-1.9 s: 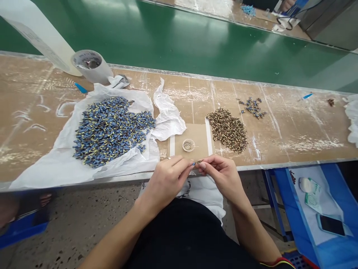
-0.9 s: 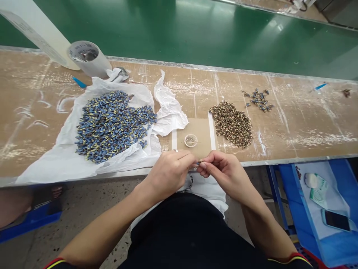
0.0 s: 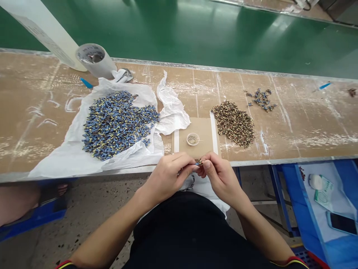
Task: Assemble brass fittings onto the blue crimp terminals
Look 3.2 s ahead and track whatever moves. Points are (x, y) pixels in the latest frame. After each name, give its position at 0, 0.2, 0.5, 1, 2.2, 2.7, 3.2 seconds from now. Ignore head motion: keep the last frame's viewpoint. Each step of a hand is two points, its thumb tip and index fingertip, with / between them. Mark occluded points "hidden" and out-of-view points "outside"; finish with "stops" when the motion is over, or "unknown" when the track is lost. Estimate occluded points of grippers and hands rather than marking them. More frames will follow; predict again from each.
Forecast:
blue crimp terminal: (197, 163) (200, 165) (202, 167) (205, 172) (207, 166) (209, 170) (208, 164)
small brass fitting: (200, 162) (202, 163) (205, 162) (205, 168) (208, 161) (209, 167) (212, 164)
left hand: (196, 166)/(195, 171) (199, 168)/(198, 173) (202, 168)/(200, 178) (204, 173)/(200, 186) (208, 168)/(203, 180) (207, 172)/(200, 185) (209, 166)/(205, 180)
right hand: (204, 162)/(201, 170) (204, 163)/(204, 177) (208, 164)/(207, 179) (208, 170)/(207, 182) (211, 164)/(209, 176) (210, 171)/(212, 182) (217, 160)/(212, 173)

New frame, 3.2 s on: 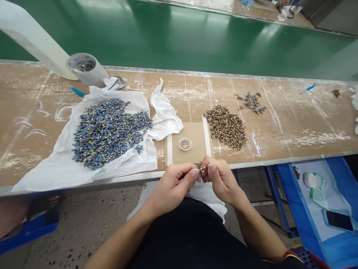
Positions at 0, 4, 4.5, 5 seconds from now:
left hand: (200, 172)/(198, 186) (129, 134)/(123, 132) (131, 139)/(128, 140) (144, 156)/(147, 157)

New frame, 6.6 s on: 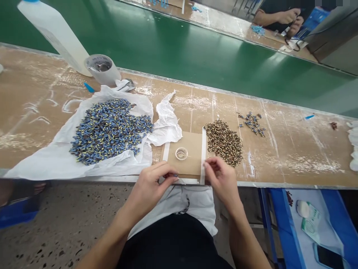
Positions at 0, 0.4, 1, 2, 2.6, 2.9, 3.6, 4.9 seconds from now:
blue crimp terminal: (177, 176) (173, 169) (179, 170) (181, 169) (181, 169) (180, 169) (180, 168) (182, 173)
small brass fitting: hidden (210, 148) hidden hidden hidden hidden hidden (191, 173)
thin wooden applicator stick: (185, 155) (185, 155) (181, 156) (188, 166) (188, 165) (186, 165) (185, 155) (185, 156)
left hand: (176, 177)/(178, 177) (172, 171)/(172, 171) (177, 172)/(179, 174) (180, 172)/(182, 172) (180, 171)/(182, 172) (180, 172)/(182, 172) (178, 171)/(181, 170) (181, 174)/(184, 174)
right hand: (205, 166)/(204, 166) (212, 151)/(211, 149) (185, 158)/(181, 158) (198, 164)/(197, 164) (193, 167)/(191, 165) (192, 167)/(189, 167) (189, 156)/(186, 157) (194, 176)/(194, 174)

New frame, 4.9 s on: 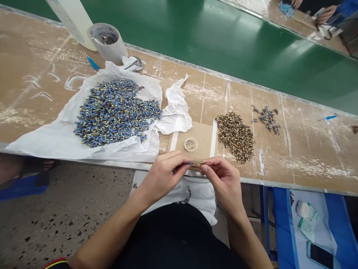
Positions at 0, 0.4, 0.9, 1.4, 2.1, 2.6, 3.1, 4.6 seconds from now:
blue crimp terminal: (191, 164) (194, 168) (195, 173) (195, 175) (196, 174) (199, 177) (202, 180) hidden
small brass fitting: (201, 164) (197, 166) (197, 170) (196, 172) (199, 171) (203, 176) (203, 177) hidden
left hand: (190, 165)/(193, 166) (192, 171)/(193, 173) (192, 173)/(188, 178) (190, 174)/(186, 183) (192, 177)/(196, 179) (197, 180)/(191, 191) (196, 180)/(196, 193) (146, 118)/(144, 115)
right hand: (203, 168)/(204, 166) (200, 172)/(199, 169) (200, 174)/(202, 178) (199, 176)/(202, 182) (201, 175)/(202, 177) (206, 173)/(201, 184) (204, 178)/(204, 190) (254, 147)/(248, 151)

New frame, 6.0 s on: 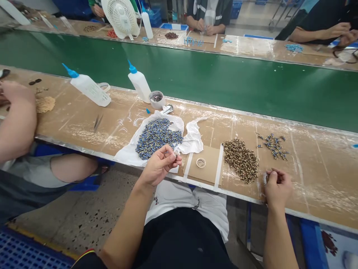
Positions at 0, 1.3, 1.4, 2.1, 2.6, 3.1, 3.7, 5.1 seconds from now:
left hand: (177, 156)/(170, 157) (198, 169)/(195, 176) (199, 169)/(196, 178) (194, 175)/(194, 178) (193, 173)/(195, 174) (197, 171)/(198, 173) stops
right hand: (273, 171)/(271, 170) (200, 172)/(197, 172) (201, 172)/(197, 172) (209, 168)/(207, 165) (205, 162)/(202, 162) (205, 161)/(202, 162) (210, 165)/(207, 165) (203, 167)/(200, 168)

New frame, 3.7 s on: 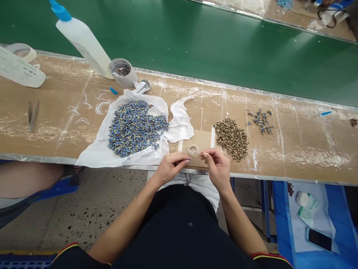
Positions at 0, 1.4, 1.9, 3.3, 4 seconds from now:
blue crimp terminal: (190, 159) (189, 159) (189, 158) (197, 160) (201, 160)
left hand: (190, 162)/(192, 161) (189, 162)/(192, 161) (188, 161)/(191, 160) (195, 162)/(198, 163) (200, 163)/(199, 165)
right hand: (205, 153)/(202, 154) (197, 158)/(194, 159) (199, 153)/(196, 149) (209, 159)/(208, 157) (208, 161)/(208, 162)

